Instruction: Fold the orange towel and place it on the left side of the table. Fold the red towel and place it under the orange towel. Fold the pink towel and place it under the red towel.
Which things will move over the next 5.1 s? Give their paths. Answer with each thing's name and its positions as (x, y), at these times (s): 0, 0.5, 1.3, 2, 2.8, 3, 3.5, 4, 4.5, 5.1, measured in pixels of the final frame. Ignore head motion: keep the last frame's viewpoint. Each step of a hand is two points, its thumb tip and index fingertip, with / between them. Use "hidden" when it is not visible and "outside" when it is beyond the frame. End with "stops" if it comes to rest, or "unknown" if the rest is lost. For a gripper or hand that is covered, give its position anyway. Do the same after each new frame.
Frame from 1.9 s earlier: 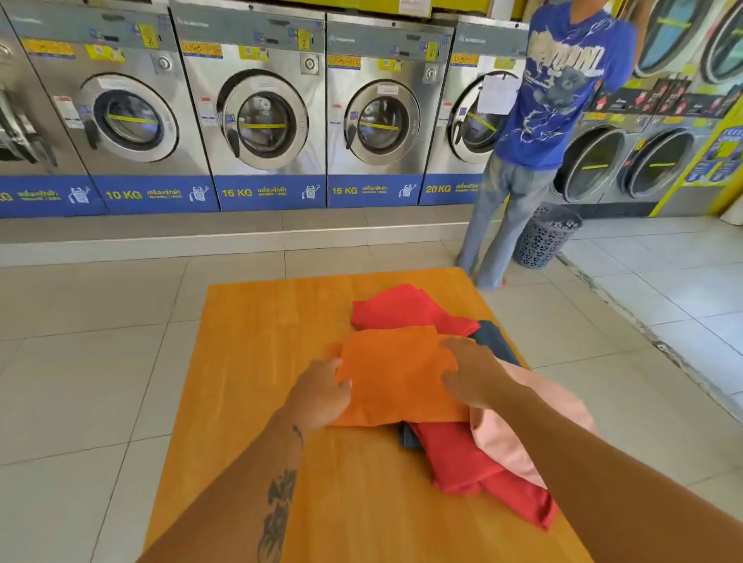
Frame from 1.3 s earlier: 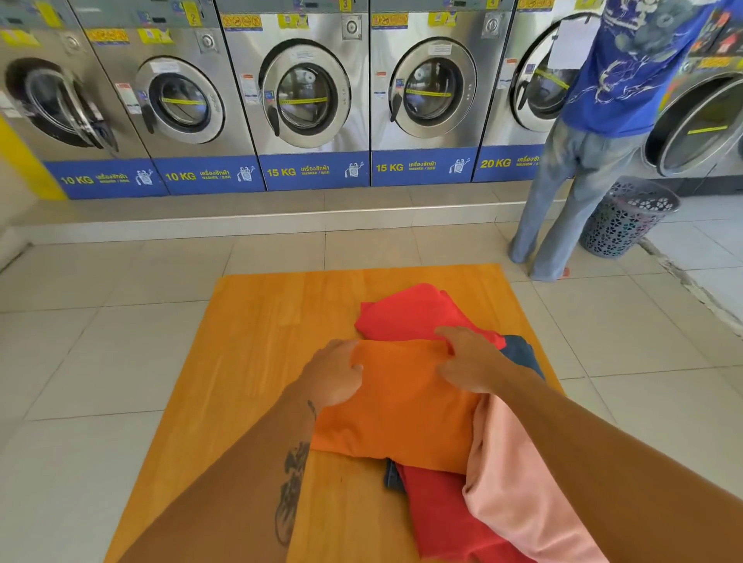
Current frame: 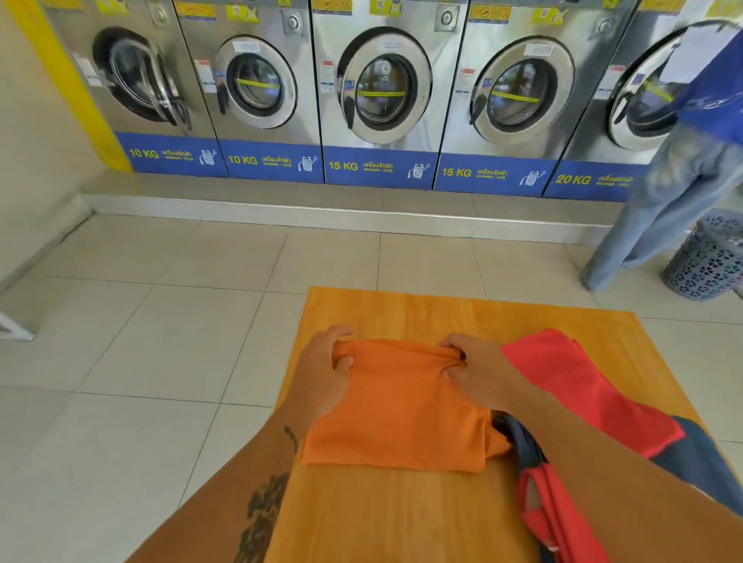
orange folded cloth: (397, 404) (385, 335) (380, 341) stops
plain red folded cloth: (586, 392) (586, 392) (565, 403) (579, 404) (378, 462) (374, 462) (366, 465) stops
left hand: (349, 356)/(354, 330) (342, 296)/(342, 271) (495, 361)/(501, 330) (538, 360)/(553, 314) (329, 473)/(310, 420) (323, 472)/(308, 424) (338, 471)/(347, 430) outside/(657, 542) outside/(733, 552) outside
right hand: (449, 372)/(436, 362) (434, 315)/(427, 283) (600, 393)/(610, 368) (605, 392)/(597, 341) (420, 451)/(399, 404) (415, 487)/(406, 433) (418, 508)/(417, 443) outside outside outside

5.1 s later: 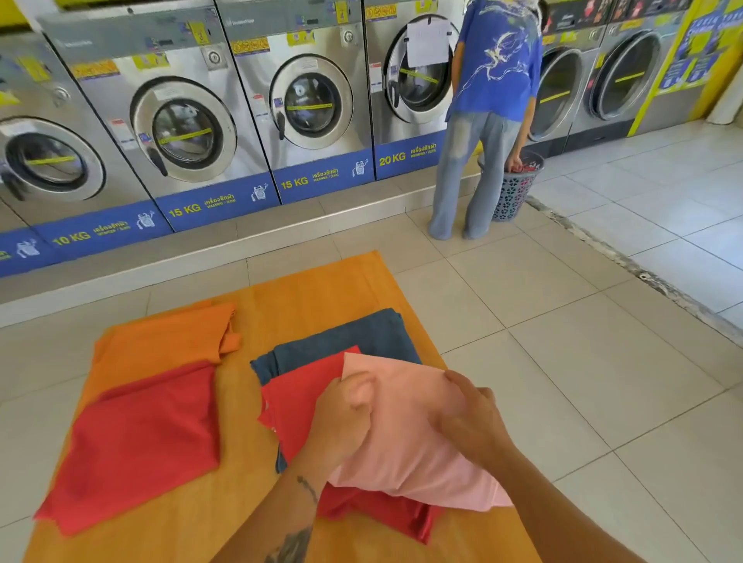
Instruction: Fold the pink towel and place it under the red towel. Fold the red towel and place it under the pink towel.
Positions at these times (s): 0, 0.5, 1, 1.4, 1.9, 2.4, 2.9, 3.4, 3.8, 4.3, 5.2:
pink folded cloth: (409, 432) (268, 433) (137, 542) outside outside (112, 536) stops
red cloth with white trim: (311, 418) (311, 418) (311, 418) (311, 418) (311, 418) (340, 444) (352, 439) (354, 441) (349, 441) (252, 504) outside
left hand: (359, 404)/(377, 374) (199, 434)/(217, 388) (43, 557)/(67, 506) outside/(55, 561) outside (276, 446)/(271, 408) (311, 394)/(313, 363) (332, 373)/(335, 333) (313, 381)/(322, 331) (153, 497)/(172, 458) outside
right hand: (439, 414)/(447, 370) (297, 402)/(298, 354) (155, 522)/(166, 459) (162, 559)/(169, 497) outside/(180, 503) (381, 431)/(378, 391) (390, 432)/(398, 387) (392, 438)/(404, 386) (409, 445)/(384, 391) (322, 421)/(274, 434) outside/(177, 514)

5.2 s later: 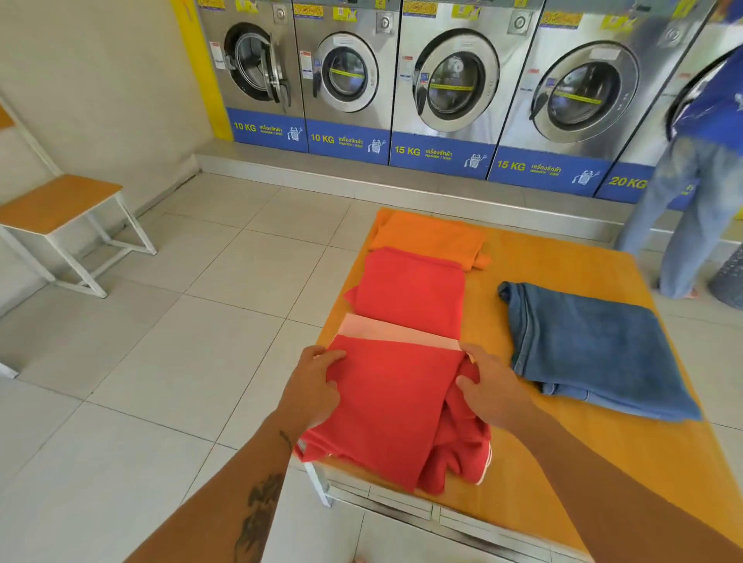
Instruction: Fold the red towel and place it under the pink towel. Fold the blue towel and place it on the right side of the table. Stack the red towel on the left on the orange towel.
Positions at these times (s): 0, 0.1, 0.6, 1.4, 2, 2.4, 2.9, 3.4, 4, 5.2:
plain red folded cloth: (410, 293) (410, 293) (410, 293) (410, 293) (410, 293) (410, 293) (410, 293) (410, 293) (410, 293) (429, 222)
red cloth with white trim: (397, 409) (395, 408) (394, 383) stops
folded blue jeans: (594, 348) (594, 348) (594, 348) (594, 348) (583, 345) (593, 277) (581, 286) (586, 283) stops
left hand: (330, 384)/(343, 355) (328, 377)/(343, 351) (470, 324)/(491, 304) (580, 349)/(564, 318) (558, 330)/(542, 298) (572, 264)/(562, 236) (547, 285)/(538, 263) (526, 281)/(533, 268) (407, 280)/(416, 262) (404, 202)/(407, 183)
right hand: (459, 378)/(459, 345) (469, 381)/(471, 343) (607, 389)/(612, 358) (703, 368)/(697, 350) (630, 358)/(639, 326) (640, 282)/(647, 255) (626, 309)/(640, 293) (612, 300)/(607, 277) (503, 293)/(502, 278) (459, 217)/(465, 192)

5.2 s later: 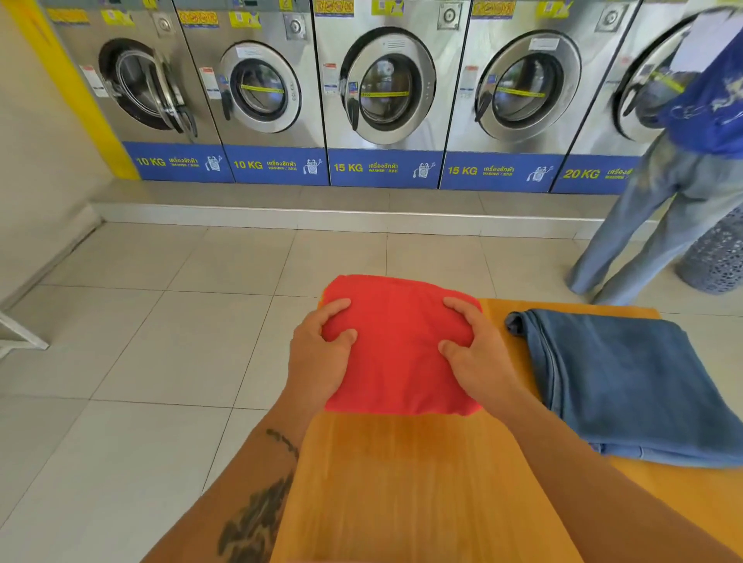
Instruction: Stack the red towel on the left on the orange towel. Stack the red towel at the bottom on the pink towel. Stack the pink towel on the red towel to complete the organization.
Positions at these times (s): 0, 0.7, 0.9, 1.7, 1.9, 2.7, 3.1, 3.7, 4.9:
red cloth with white trim: outside outside outside outside outside outside outside (414, 331) (400, 368)
left hand: (353, 327)/(352, 294) (346, 374)/(337, 338) (297, 457)/(294, 420) outside outside outside outside/(339, 557) (346, 311)/(357, 284) outside
right hand: (443, 338)/(446, 295) (441, 376)/(448, 330) (456, 436)/(456, 386) outside outside outside outside/(502, 555) (453, 317)/(445, 284) outside

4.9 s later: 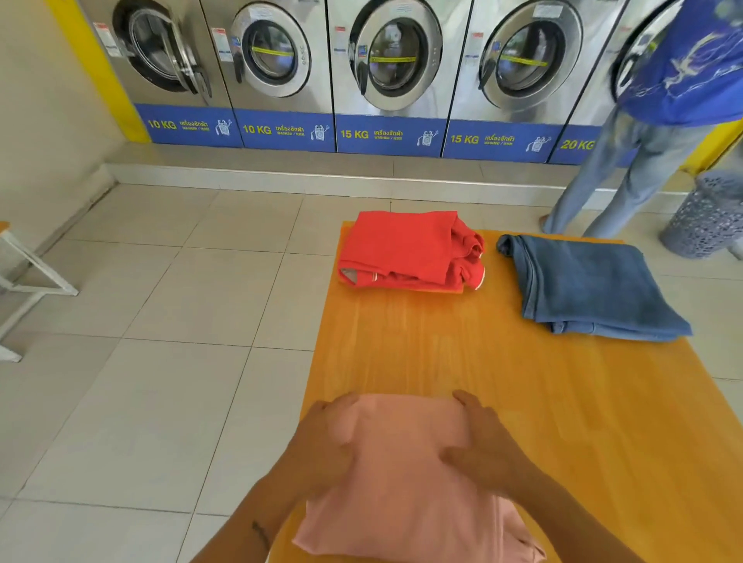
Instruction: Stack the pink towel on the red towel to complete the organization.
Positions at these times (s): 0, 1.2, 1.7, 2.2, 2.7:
pink folded cloth: (404, 478) (445, 383) (417, 222) (404, 241) (405, 243)
left hand: (355, 434)/(362, 391) (404, 366)/(394, 322) (371, 201)/(376, 172) (393, 224)/(397, 214) (395, 227)/(396, 215)
right hand: (441, 447)/(454, 392) (475, 367)/(471, 323) (452, 212)/(452, 179) (418, 225)/(416, 210) (421, 218)/(434, 206)

